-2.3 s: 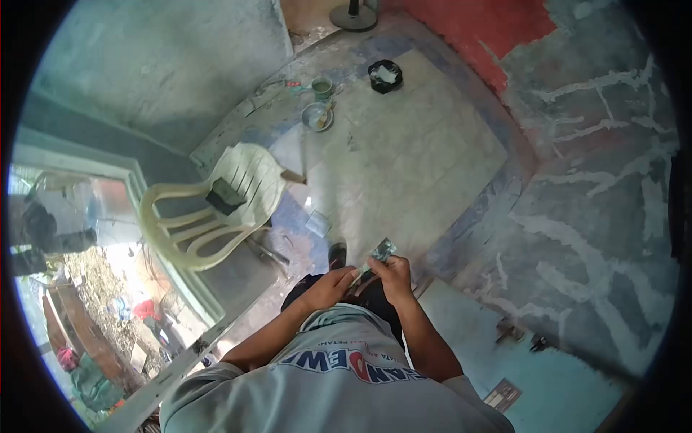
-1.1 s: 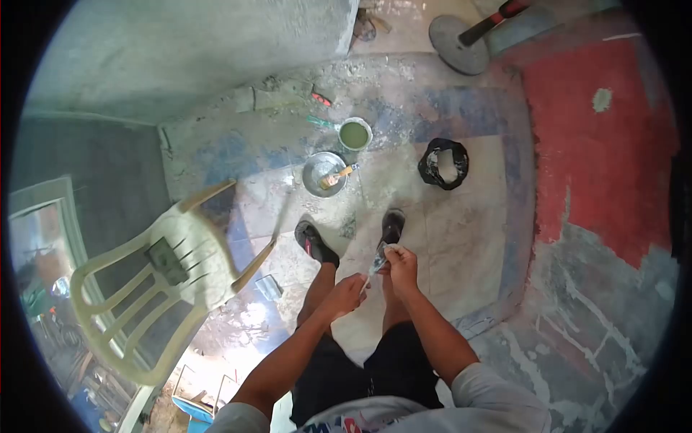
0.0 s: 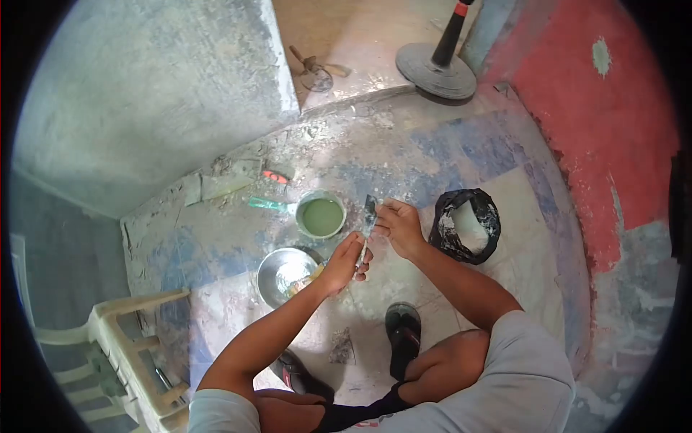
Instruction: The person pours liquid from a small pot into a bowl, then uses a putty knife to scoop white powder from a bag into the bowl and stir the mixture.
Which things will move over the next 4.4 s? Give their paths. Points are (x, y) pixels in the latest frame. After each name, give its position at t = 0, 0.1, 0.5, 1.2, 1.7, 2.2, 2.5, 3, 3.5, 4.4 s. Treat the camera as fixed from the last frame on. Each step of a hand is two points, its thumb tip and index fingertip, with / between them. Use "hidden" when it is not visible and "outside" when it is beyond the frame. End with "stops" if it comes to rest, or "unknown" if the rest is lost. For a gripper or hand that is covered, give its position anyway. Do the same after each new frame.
metal putty knife: (367, 227) (369, 232) (340, 264) (248, 301) (316, 273) (239, 214) (283, 193) (244, 205) (232, 218) (228, 218)
small green pot with handle: (321, 214) (321, 214) (321, 214) (320, 213) (322, 210) (325, 213) (318, 222) (294, 235) (268, 240) (263, 238)
wooden-handled paintbrush: (304, 281) (304, 281) (304, 281) (304, 281) (318, 271) (265, 209) (300, 195) (283, 213) (257, 227) (252, 225)
left hand: (364, 238)/(372, 244) (364, 245)/(372, 251) (336, 277)/(343, 284) (267, 302)/(260, 307) (311, 287)/(307, 282) (270, 222)/(260, 232) (303, 211)/(291, 214) (267, 215)/(258, 213) (256, 232)/(242, 219) (251, 233)/(244, 226)
right hand: (380, 205)/(374, 208) (380, 205)/(375, 209) (368, 203)/(372, 220) (334, 217)/(333, 229) (337, 220)/(332, 229) (340, 223)/(337, 229) (332, 231)/(330, 222) (312, 245)/(313, 215) (297, 241)/(291, 206) (291, 241)/(284, 204)

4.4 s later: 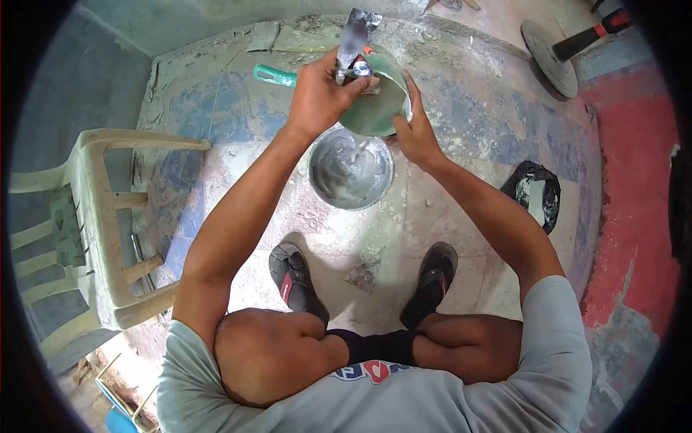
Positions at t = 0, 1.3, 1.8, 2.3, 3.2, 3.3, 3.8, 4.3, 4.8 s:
metal putty knife: (350, 49) (347, 58) (288, 141) (302, 158) (329, 157) (329, 159) (331, 157) (329, 153) (328, 151)
round metal mixing bowl: (350, 168) (350, 168) (350, 168) (350, 167) (377, 181) (377, 182) (378, 181) (378, 175) (376, 172)
small green pot with handle: (374, 96) (371, 105) (416, 114) (426, 126) (407, 109) (408, 109) (403, 112) stops
wooden-handled paintbrush: (364, 77) (365, 82) (416, 95) (431, 113) (419, 93) (423, 97) (427, 132) (424, 130) (428, 127)
left hand: (372, 80)/(364, 68) (366, 88)/(358, 70) (307, 152)/(298, 151) (314, 173)/(311, 175) (338, 179)/(337, 177) (338, 180)/(337, 179) (340, 179)/(338, 177) (338, 174)/(336, 174) (338, 172)/(335, 170)
right hand: (398, 117)/(408, 75) (395, 124)/(399, 90) (429, 135)/(428, 125) (434, 149)/(435, 140) (415, 131)/(433, 109) (415, 128)/(432, 108) (412, 128)/(428, 110) (410, 126)/(429, 101) (415, 125)/(432, 101)

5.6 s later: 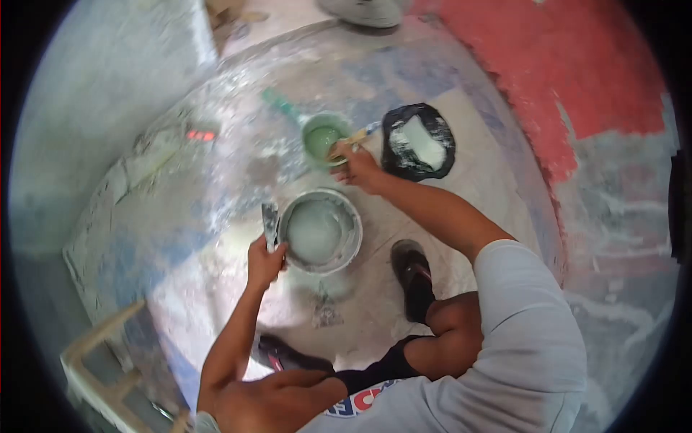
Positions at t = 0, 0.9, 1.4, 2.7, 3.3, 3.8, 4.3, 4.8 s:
metal putty knife: (270, 229) (325, 224) (447, 101) (450, 146) (403, 188) (398, 194) (402, 193) (422, 179)
round metal mixing bowl: (320, 231) (371, 208) (371, 208) (371, 208) (371, 208) (371, 208) (370, 207) (393, 199)
left hand: (286, 245)/(285, 242) (326, 208)/(338, 221) (456, 112)/(436, 98) (430, 241)/(423, 199) (429, 253)/(427, 205) (405, 228)/(397, 202) (348, 211)/(336, 205) (366, 206)/(368, 188)
right hand: (338, 144)/(339, 152) (421, 269)/(382, 258) (463, 121)/(456, 108) (462, 148)/(461, 146) (418, 185)/(414, 182) (413, 191)/(410, 186) (417, 192)/(413, 188) (438, 180)/(434, 174)

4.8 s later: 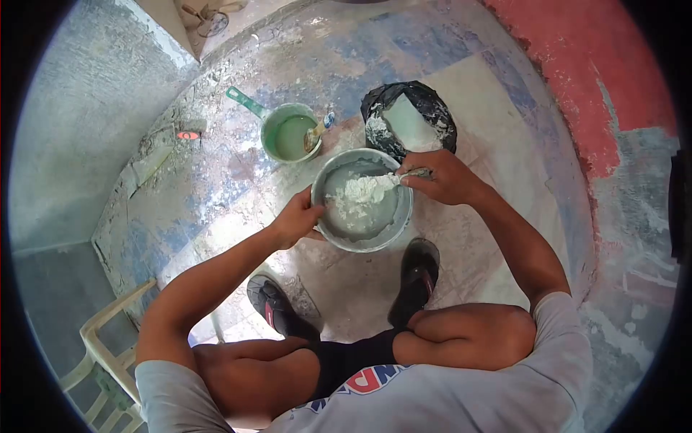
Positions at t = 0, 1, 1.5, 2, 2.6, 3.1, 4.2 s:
metal putty knife: (387, 182) (404, 162) (405, 142) (396, 121) (437, 120) (435, 138) (395, 130)
round metal mixing bowl: (362, 200) (372, 169) (370, 162) stops
left hand: (324, 210)/(333, 188) (328, 187)/(331, 156) (328, 179)/(335, 154) (328, 180)/(332, 150) (325, 183)/(330, 158) (325, 185)/(333, 164) (328, 179)/(331, 151)
right hand: (408, 184)/(405, 176) (423, 168)/(421, 157) (421, 149)/(418, 141) (416, 132)/(414, 120) (447, 124)/(452, 118) (438, 141)/(443, 136) (410, 131)/(413, 121)

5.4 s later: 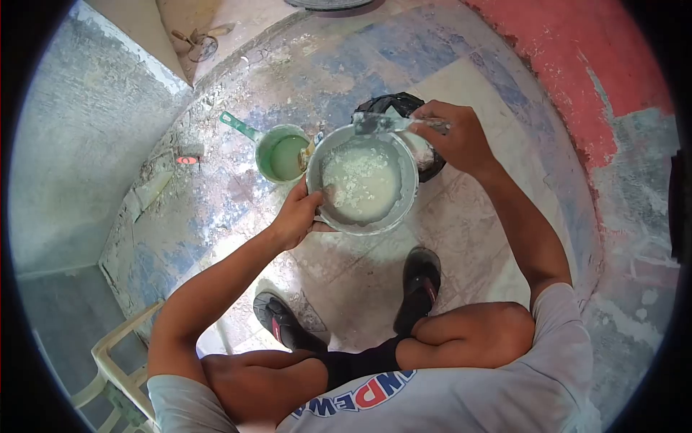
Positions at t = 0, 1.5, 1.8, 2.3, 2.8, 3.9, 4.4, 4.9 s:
metal putty knife: (398, 123) (432, 130) (422, 118) (394, 150) (400, 151) (383, 158) (385, 167) (419, 119)
right hand: (417, 127)/(420, 119) (443, 132)/(448, 128) (438, 119)/(440, 115) (411, 151)/(412, 145) (419, 149)/(420, 142) (402, 152)/(404, 145) (403, 165)/(403, 153) (436, 122)/(439, 114)

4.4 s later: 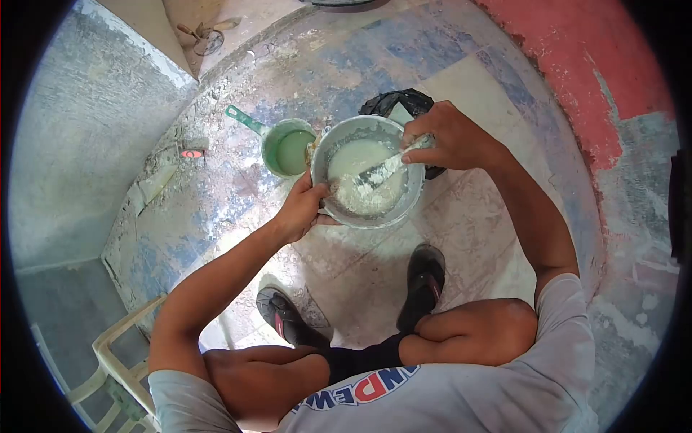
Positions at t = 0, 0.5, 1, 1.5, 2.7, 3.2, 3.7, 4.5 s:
metal putty knife: (394, 163) (428, 115) (424, 121) (427, 144) (396, 140) (383, 142) (396, 130) (430, 119)
round metal mixing bowl: (368, 172) (366, 174) (362, 193) (363, 188) (367, 180) (370, 180) (369, 179) (362, 182)
left hand: (327, 190)/(332, 168) (324, 193)/(330, 173) (322, 209)/(329, 189) (323, 206)/(331, 185) (330, 194)/(331, 174) (332, 195)/(333, 170) (331, 195)/(332, 171) (323, 199)/(328, 176)
right hand: (412, 161)/(411, 149) (445, 119)/(448, 112) (430, 127)/(436, 120) (424, 148)/(427, 143) (418, 134)/(420, 128) (404, 138)/(405, 129) (415, 129)/(419, 120) (442, 123)/(448, 115)

